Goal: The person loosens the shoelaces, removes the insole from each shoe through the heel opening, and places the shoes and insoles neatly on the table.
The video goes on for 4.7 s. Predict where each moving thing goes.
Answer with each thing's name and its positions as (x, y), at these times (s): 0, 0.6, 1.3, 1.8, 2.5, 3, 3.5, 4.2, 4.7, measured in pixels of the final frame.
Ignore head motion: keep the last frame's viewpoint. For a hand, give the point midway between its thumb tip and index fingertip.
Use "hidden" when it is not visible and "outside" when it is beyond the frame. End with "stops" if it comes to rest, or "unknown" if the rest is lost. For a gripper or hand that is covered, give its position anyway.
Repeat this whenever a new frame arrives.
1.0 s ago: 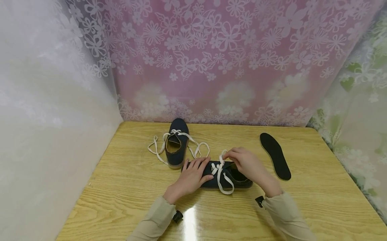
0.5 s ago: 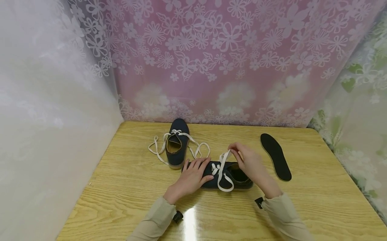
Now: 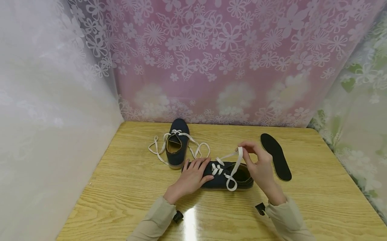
white shoelace: (233, 165) (238, 165) (228, 170) (223, 172) (218, 171) (216, 177) stops
right hand: (243, 146) (250, 144) (234, 155) (230, 158) (237, 147) (226, 169) (233, 177) (238, 167) (239, 163)

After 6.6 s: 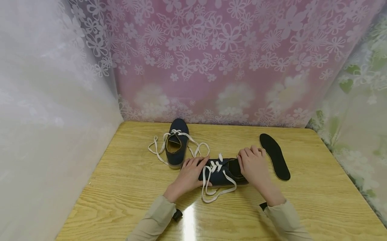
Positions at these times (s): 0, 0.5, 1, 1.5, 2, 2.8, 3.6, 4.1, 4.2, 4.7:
black insole: (237, 168) (242, 168) (240, 167) (241, 167) (244, 167) (246, 167) (253, 165) stops
right hand: (242, 154) (254, 155) (236, 169) (240, 171) (241, 174) (247, 174) (253, 173) (245, 174) stops

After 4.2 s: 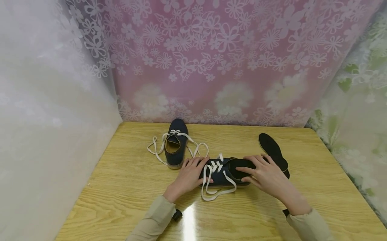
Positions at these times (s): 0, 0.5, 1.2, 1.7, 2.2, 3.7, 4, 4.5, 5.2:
black insole: (251, 166) (252, 166) (270, 161) (266, 151) (258, 154) (254, 151) stops
right hand: (243, 175) (244, 174) (260, 166) (260, 150) (256, 154) (253, 148) (241, 147) (226, 158) (231, 163)

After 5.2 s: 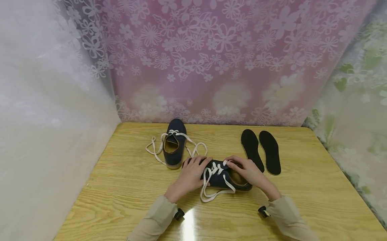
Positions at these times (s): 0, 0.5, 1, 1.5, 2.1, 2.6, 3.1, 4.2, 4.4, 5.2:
navy canvas shoe: (218, 175) (220, 172) (221, 170) (219, 172) (218, 171) (218, 171) (217, 172) (206, 175) (203, 174) (196, 165)
white shoelace: (215, 179) (214, 177) (214, 175) (214, 174) (213, 173) (213, 173) (212, 172) (204, 166) (201, 165) (194, 155)
left hand: (216, 170) (216, 163) (212, 159) (203, 160) (208, 184) (205, 182) (201, 169) (203, 171) (199, 170) (191, 158)
right hand: (229, 162) (233, 161) (235, 163) (239, 164) (235, 166) (234, 168) (233, 163) (219, 172) (215, 171) (207, 162)

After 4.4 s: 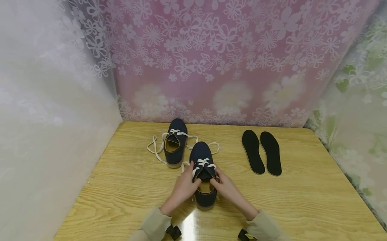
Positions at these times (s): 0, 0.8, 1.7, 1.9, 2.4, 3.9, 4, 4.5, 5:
navy canvas shoe: (203, 173) (196, 164) (149, 161) (142, 166) (140, 171) (152, 144) stops
white shoelace: (201, 164) (195, 154) (148, 151) (141, 156) (139, 161) (155, 136) stops
white shoelace: (184, 135) (184, 135) (184, 135) (184, 135) (184, 135) (191, 139) (192, 139) (188, 137) (188, 137)
left hand: (199, 169) (192, 158) (144, 156) (137, 162) (135, 166) (147, 139) (148, 139) stops
right hand: (216, 170) (208, 161) (162, 156) (154, 162) (149, 166) (213, 146) (212, 148) (195, 152) (190, 156)

